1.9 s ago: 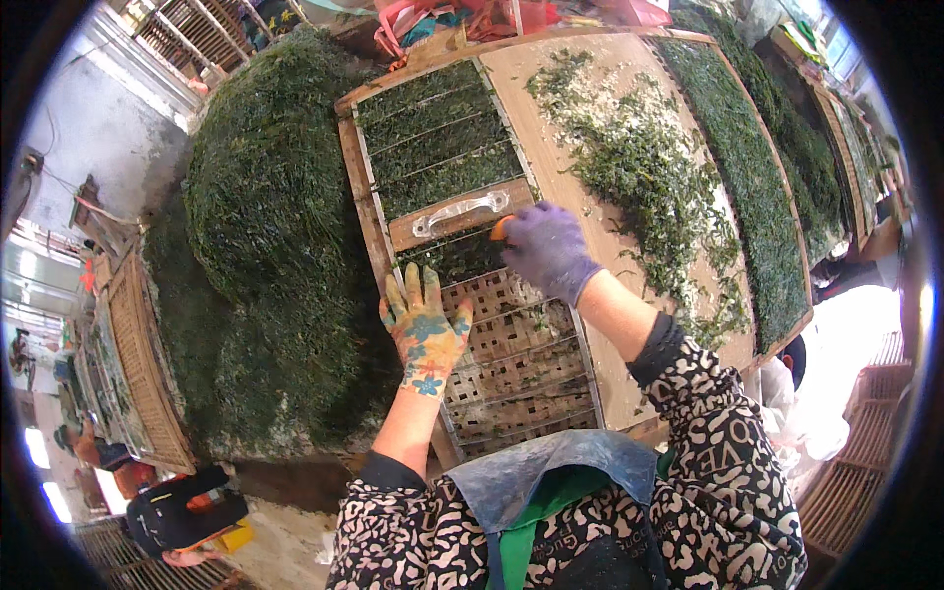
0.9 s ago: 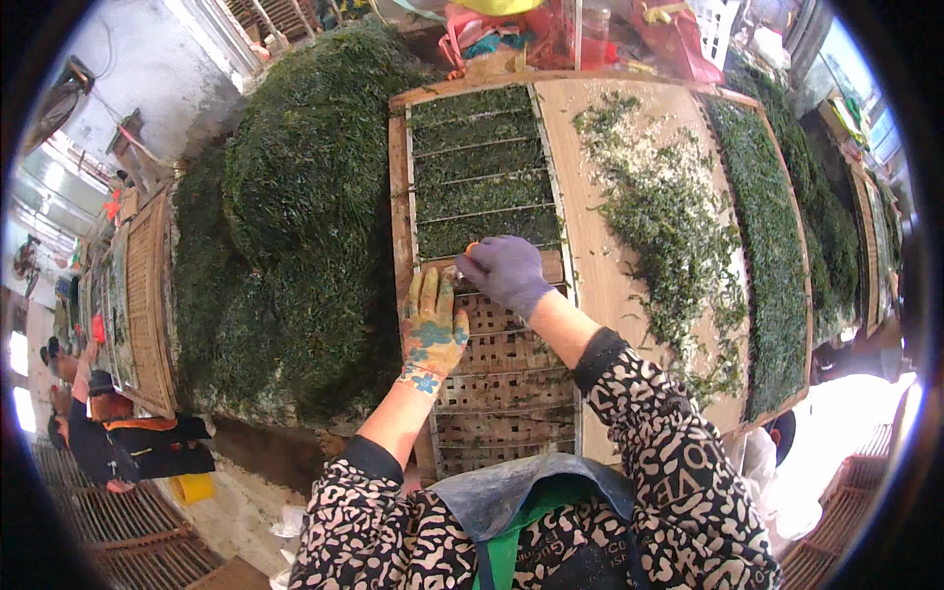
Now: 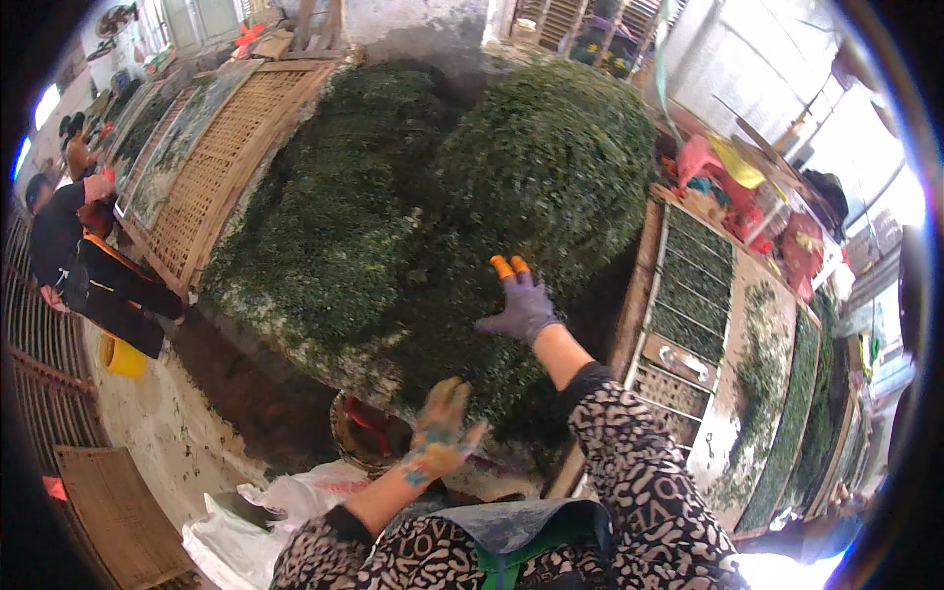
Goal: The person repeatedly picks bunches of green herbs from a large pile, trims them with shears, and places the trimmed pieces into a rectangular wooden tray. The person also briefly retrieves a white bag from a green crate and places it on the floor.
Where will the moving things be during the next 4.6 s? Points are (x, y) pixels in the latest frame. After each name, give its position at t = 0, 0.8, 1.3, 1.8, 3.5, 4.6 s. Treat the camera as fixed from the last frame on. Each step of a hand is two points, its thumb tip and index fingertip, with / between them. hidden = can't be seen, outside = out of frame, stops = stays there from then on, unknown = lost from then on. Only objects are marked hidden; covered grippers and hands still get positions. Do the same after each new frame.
bunch of long green herbs: (509, 295) (554, 220) (661, 165) (514, 357) (459, 333) (471, 344)
left hand: (483, 427)/(466, 388) (398, 400)/(374, 371) (444, 262)/(431, 209) (500, 390)/(495, 404) (445, 291)/(467, 298) (358, 330)/(369, 344)
right hand: (490, 324)/(505, 266) (578, 199)/(560, 169) (695, 116)/(673, 61) (559, 356)/(544, 312) (483, 344)/(496, 327) (568, 317)/(578, 313)

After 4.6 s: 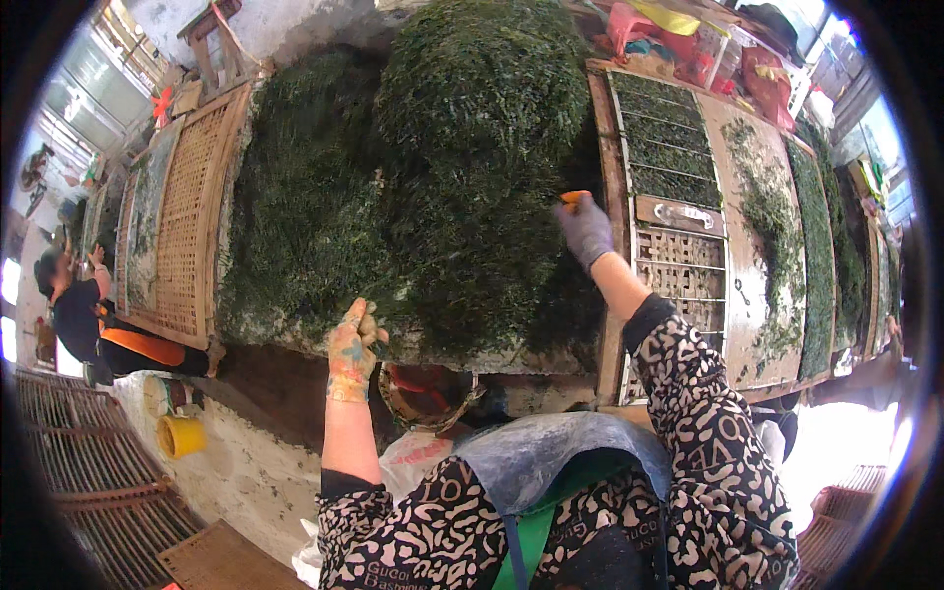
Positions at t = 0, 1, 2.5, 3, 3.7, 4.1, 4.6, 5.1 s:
bunch of long green herbs: (469, 268) (685, 249) (667, 248) (674, 247) (668, 249) (666, 249) (673, 253) (679, 249)
left hand: (361, 298)/(376, 307) (647, 245)/(625, 243) (659, 286)/(649, 243) (661, 296)/(661, 265) (654, 280)/(648, 249) (666, 291)/(645, 252) (670, 294)/(640, 265) (649, 291)/(645, 260)
right hand: (553, 210)/(562, 203) (737, 236)/(740, 240) (819, 230)/(821, 219) (667, 254)/(652, 234) (688, 258)/(682, 247) (656, 253)/(650, 239) (660, 251)/(657, 241) (641, 263)/(641, 252)

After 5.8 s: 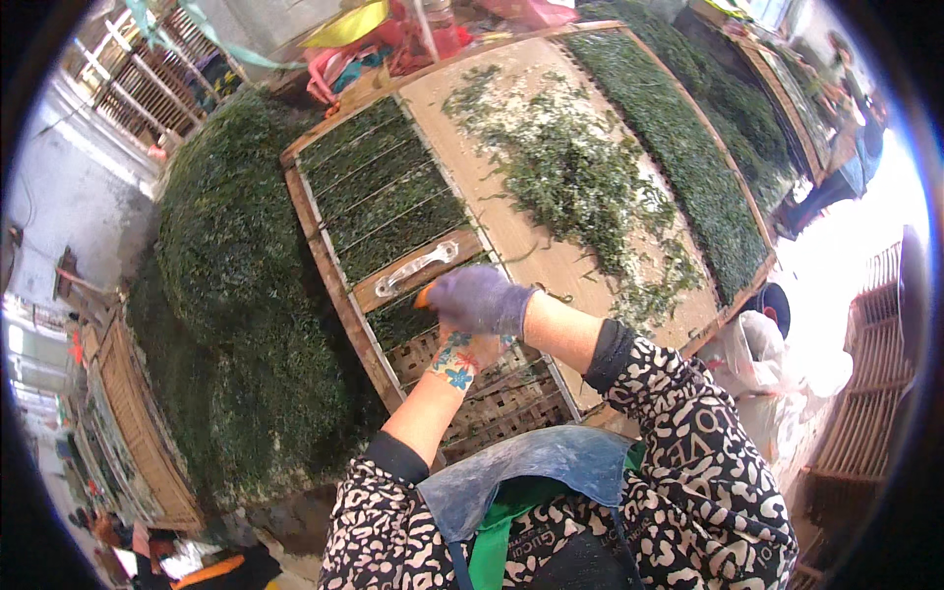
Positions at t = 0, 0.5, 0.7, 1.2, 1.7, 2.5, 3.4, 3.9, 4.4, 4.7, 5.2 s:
wooden press block with metal handle: (417, 268) (417, 268) (417, 268) (417, 268) (417, 268) (417, 268) (417, 268) (417, 268) (438, 305) stops
bunch of long green herbs: (428, 307) (429, 307) (430, 307) (430, 305) (437, 300) (438, 299) (434, 304) (431, 305) (417, 268) stops
small tuft of green herb trimmings: hidden (591, 190) (595, 227) (438, 285) hidden hidden hidden hidden hidden hidden hidden
left hand: (517, 322)/(507, 285) (509, 318)/(488, 274) (504, 319)/(483, 275) (464, 346)/(452, 316) (460, 340)/(443, 308) (461, 331)/(447, 300) (429, 350)/(390, 320) (428, 348)/(385, 321) (411, 348)/(394, 324) (412, 347)/(400, 321) (409, 404)/(378, 377)
right hand: (453, 307)/(446, 292) (606, 188)/(599, 172) (625, 231)/(615, 214) (479, 278)/(464, 265) (492, 278)/(480, 263) (492, 265)/(484, 257) (448, 322)/(431, 309) (434, 306)/(433, 297) (406, 314)/(429, 310) (524, 247)/(517, 231) (350, 362)/(335, 331)

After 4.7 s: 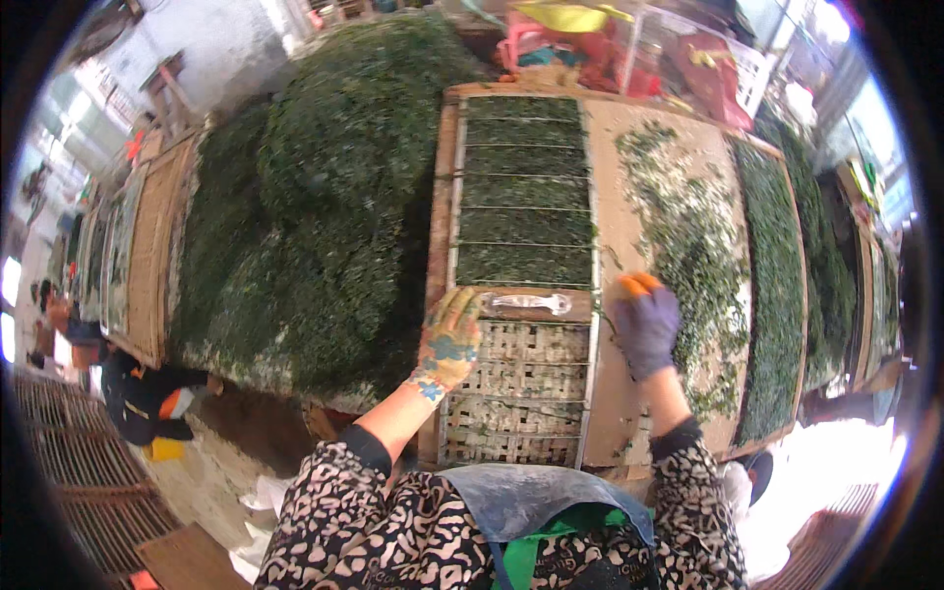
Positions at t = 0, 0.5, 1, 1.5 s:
bunch of long green herbs: hidden hidden (353, 239) (275, 243)
left hand: (473, 326)/(477, 298) (441, 374)/(429, 335) (356, 374)/(333, 352) (251, 266)/(257, 244)
right hand: (621, 299)/(623, 282) (409, 306)/(411, 271) (363, 236)/(358, 210) (286, 206)/(272, 189)

